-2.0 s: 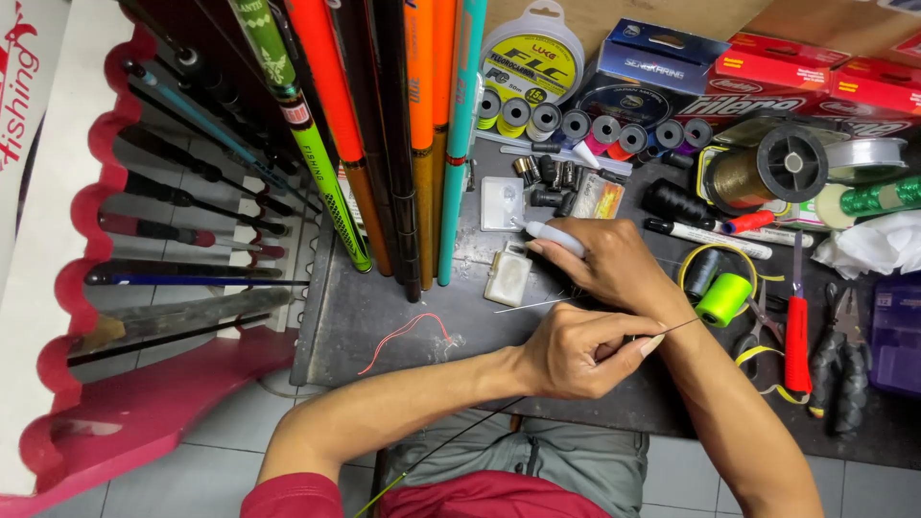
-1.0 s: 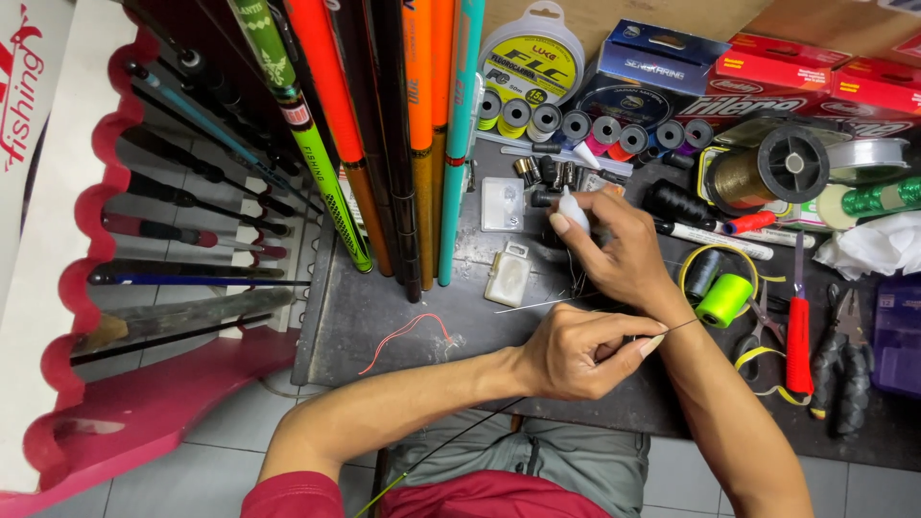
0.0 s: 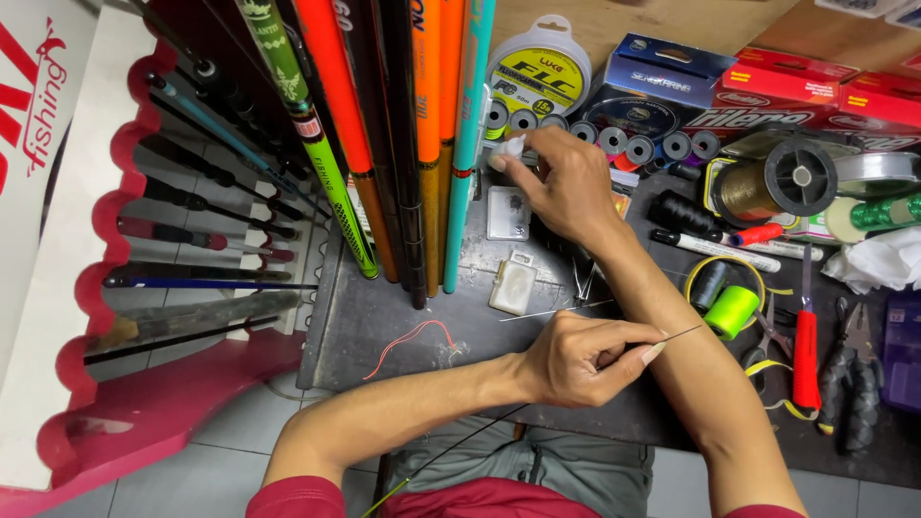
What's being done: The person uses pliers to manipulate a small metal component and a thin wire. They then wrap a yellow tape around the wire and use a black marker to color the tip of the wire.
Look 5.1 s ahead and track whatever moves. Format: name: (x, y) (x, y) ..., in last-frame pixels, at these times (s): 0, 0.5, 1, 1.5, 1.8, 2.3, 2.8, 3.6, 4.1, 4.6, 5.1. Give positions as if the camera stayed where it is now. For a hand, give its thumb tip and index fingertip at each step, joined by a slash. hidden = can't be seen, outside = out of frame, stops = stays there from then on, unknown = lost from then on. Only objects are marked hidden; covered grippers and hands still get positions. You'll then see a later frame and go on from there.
thin black wire-like rod tip: (486, 424) (487, 424) (488, 425) (487, 424) (486, 425) (487, 425) (488, 424) (507, 389) (513, 415) (509, 422) (509, 423)
left hand: (649, 344)/(666, 334) (650, 344)/(668, 331) (650, 343)/(666, 332) (650, 344)/(665, 330) (651, 344)/(667, 331) (649, 345)/(666, 331) (650, 344)/(666, 333) (614, 266)/(626, 248) (645, 315)/(659, 304) (652, 346)/(668, 336) (652, 347)/(668, 337)
right hand: (501, 162)/(511, 145) (504, 174)/(520, 160) (505, 169)/(501, 151) (504, 173)/(506, 151) (507, 174)/(511, 159) (509, 172)/(494, 151) (497, 169)/(501, 140) (599, 274)/(611, 265) (593, 249)/(601, 249) (592, 254)/(609, 222) (589, 256)/(606, 231)

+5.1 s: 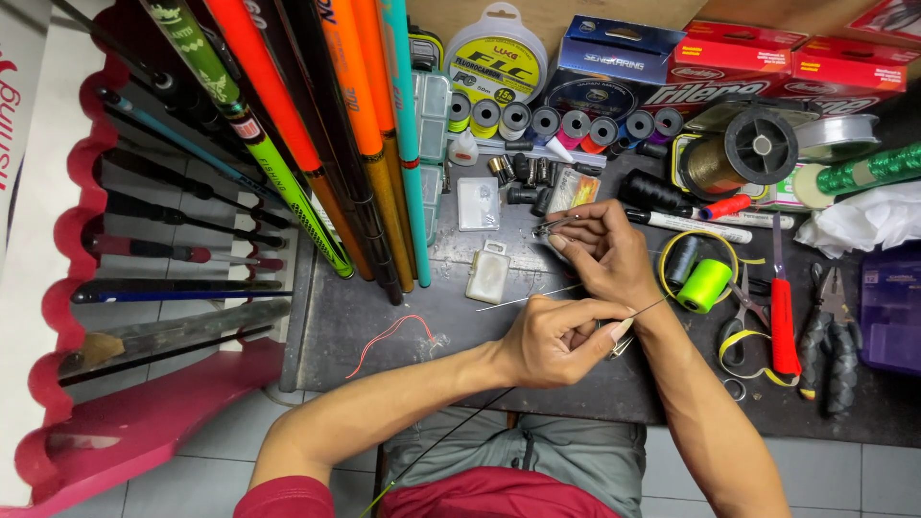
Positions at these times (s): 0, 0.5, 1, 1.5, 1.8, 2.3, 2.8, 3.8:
metal nail clipper: (554, 224) (554, 224) (557, 226) (518, 216) (517, 215) (516, 219) (516, 220) (746, 159)
left hand: (617, 324)/(631, 313) (617, 324)/(633, 313) (616, 325)/(629, 312) (615, 324)/(628, 310) (612, 322)/(629, 308) (612, 321)/(627, 307) (612, 324)/(627, 307) (621, 256)/(630, 237)
right hand: (556, 240)/(572, 214) (556, 240)/(569, 213) (560, 235)/(570, 213) (520, 226)/(539, 211) (512, 223)/(530, 211) (509, 226)/(525, 214) (507, 227)/(524, 215) (749, 167)/(809, 179)

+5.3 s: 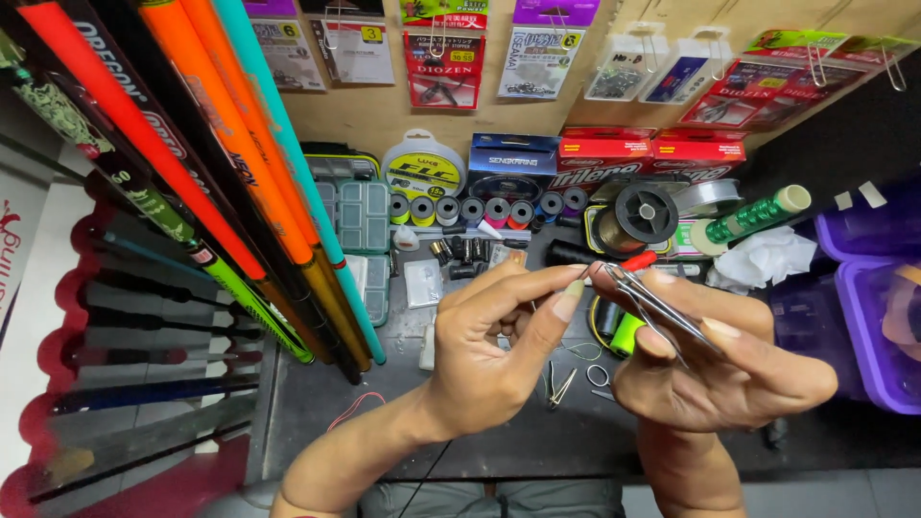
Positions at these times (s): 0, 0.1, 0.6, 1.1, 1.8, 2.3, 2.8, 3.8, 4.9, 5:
thin black wire-like rod tip: (439, 456) (439, 454) (437, 451) (438, 451) (435, 455) (436, 454) (439, 453) (453, 440) stops
metal nail clipper: (655, 308) (655, 302) (636, 290) (639, 287) (635, 297) (643, 298) (651, 298) (688, 286) (686, 312) (685, 320)
right hand: (665, 311)/(738, 334) (653, 315)/(735, 335) (639, 310)/(724, 336) (641, 310)/(717, 337) (622, 319)/(716, 337) (608, 336)/(706, 339) (620, 331)/(710, 343) (689, 308)/(772, 313) (712, 362)/(710, 335) (712, 364)/(706, 339)

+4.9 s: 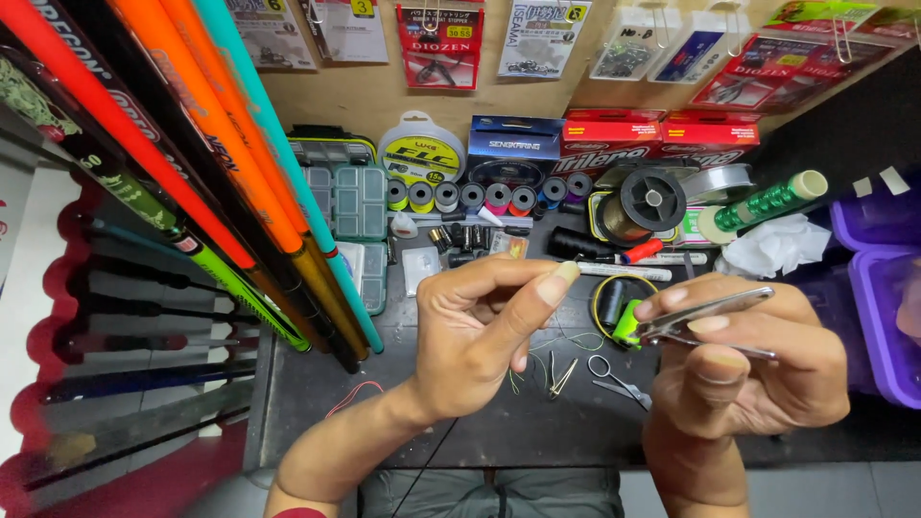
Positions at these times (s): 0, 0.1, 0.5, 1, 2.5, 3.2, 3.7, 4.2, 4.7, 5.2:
thin black wire-like rod tip: (445, 439) (444, 442) (444, 452) (449, 459) (465, 445) (460, 453) (467, 452) (470, 450) (464, 453) (463, 458)
metal nail clipper: (698, 319) (696, 322) (701, 333) (723, 348) (567, 331) (557, 345) stops
neon green thread spool: (629, 322) (629, 322) (629, 322) (629, 322) (629, 322) (629, 322) (637, 327) (696, 324) (754, 310) (726, 326)
left hand: (553, 286)/(568, 277) (555, 287)/(570, 278) (556, 294)/(572, 283) (561, 302)/(581, 290) (560, 292)/(570, 268) (550, 291)/(557, 267) (550, 299)/(561, 282) (552, 293)/(561, 281) (556, 292)/(559, 281) (560, 291)/(566, 273)
right hand: (721, 361)/(719, 331) (720, 363)/(714, 334) (729, 373)/(718, 343) (765, 388)/(747, 352) (561, 334)/(572, 338) (561, 363)/(567, 361) (618, 325)/(658, 319) (685, 328)/(714, 312) (742, 310)/(780, 300) (697, 312)/(712, 308)

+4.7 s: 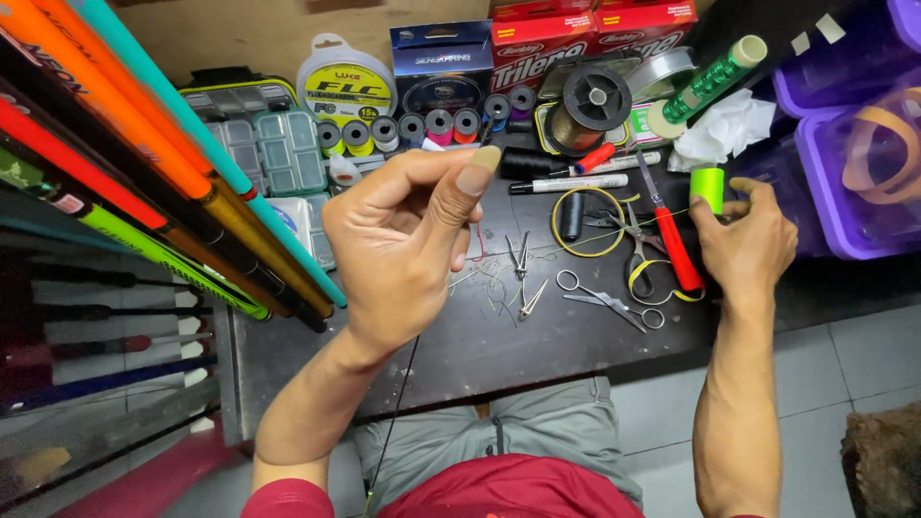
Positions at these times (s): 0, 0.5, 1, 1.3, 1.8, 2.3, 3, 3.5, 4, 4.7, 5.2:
thin black wire-like rod tip: (412, 360) (410, 363) (403, 370) (400, 372) (394, 377) (397, 379) (392, 379) (383, 389) (347, 398) (356, 350) (338, 352)
neon green thread spool: (707, 190) (676, 200) (671, 203) (671, 203) (671, 203) (671, 203) (671, 203) (671, 203) (671, 203) hidden hidden
thin yellow tape roll: (589, 222) (589, 222) (585, 209) (589, 217) (586, 224) (640, 213) (688, 174) (717, 133) outside outside outside
left hand: (481, 171)/(485, 162) (485, 168)/(490, 150) (483, 177)/(487, 150) (485, 177)/(491, 154) (488, 183)/(492, 154) (492, 186)/(499, 160) (493, 184)/(499, 161) (489, 182)/(497, 160) (463, 174)/(466, 146) (458, 136)/(458, 109) (448, 131)/(437, 98)
right hand: (699, 199)/(734, 183) (654, 206)/(668, 200) (539, 210)/(563, 214) (558, 203)/(569, 213) (584, 197)/(584, 214) (672, 194)/(670, 206) (721, 186)/(723, 194) (789, 161)/(760, 161) outside/(744, 23) (598, 37)/(583, 55) (541, 92)/(550, 102)

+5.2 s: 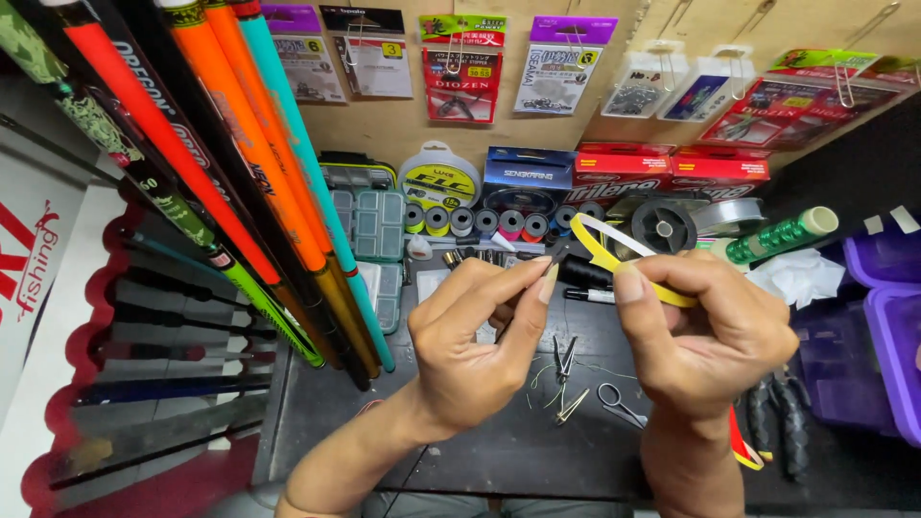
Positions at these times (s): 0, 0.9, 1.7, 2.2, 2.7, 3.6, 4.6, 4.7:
thin black wire-like rod tip: (419, 458) (425, 469) (432, 466) (434, 467) (429, 466) (428, 468) (448, 459) (449, 459)
thin yellow tape roll: (630, 260) (630, 266) (624, 271) (625, 272) (616, 271) (617, 271) (667, 275) (663, 275)
left hand: (545, 282)/(543, 260) (547, 287)/(545, 255) (559, 293)/(551, 251) (566, 297)/(561, 254) (564, 297)/(558, 255) (559, 294)/(563, 265) (568, 307)/(571, 282) (567, 308)/(573, 278)
right hand: (628, 264)/(633, 270) (623, 272)/(628, 277) (612, 277)/(621, 289) (613, 276)/(621, 288) (605, 274)/(612, 289) (606, 273)/(615, 289) (725, 268)/(713, 279) (720, 267)/(710, 281)

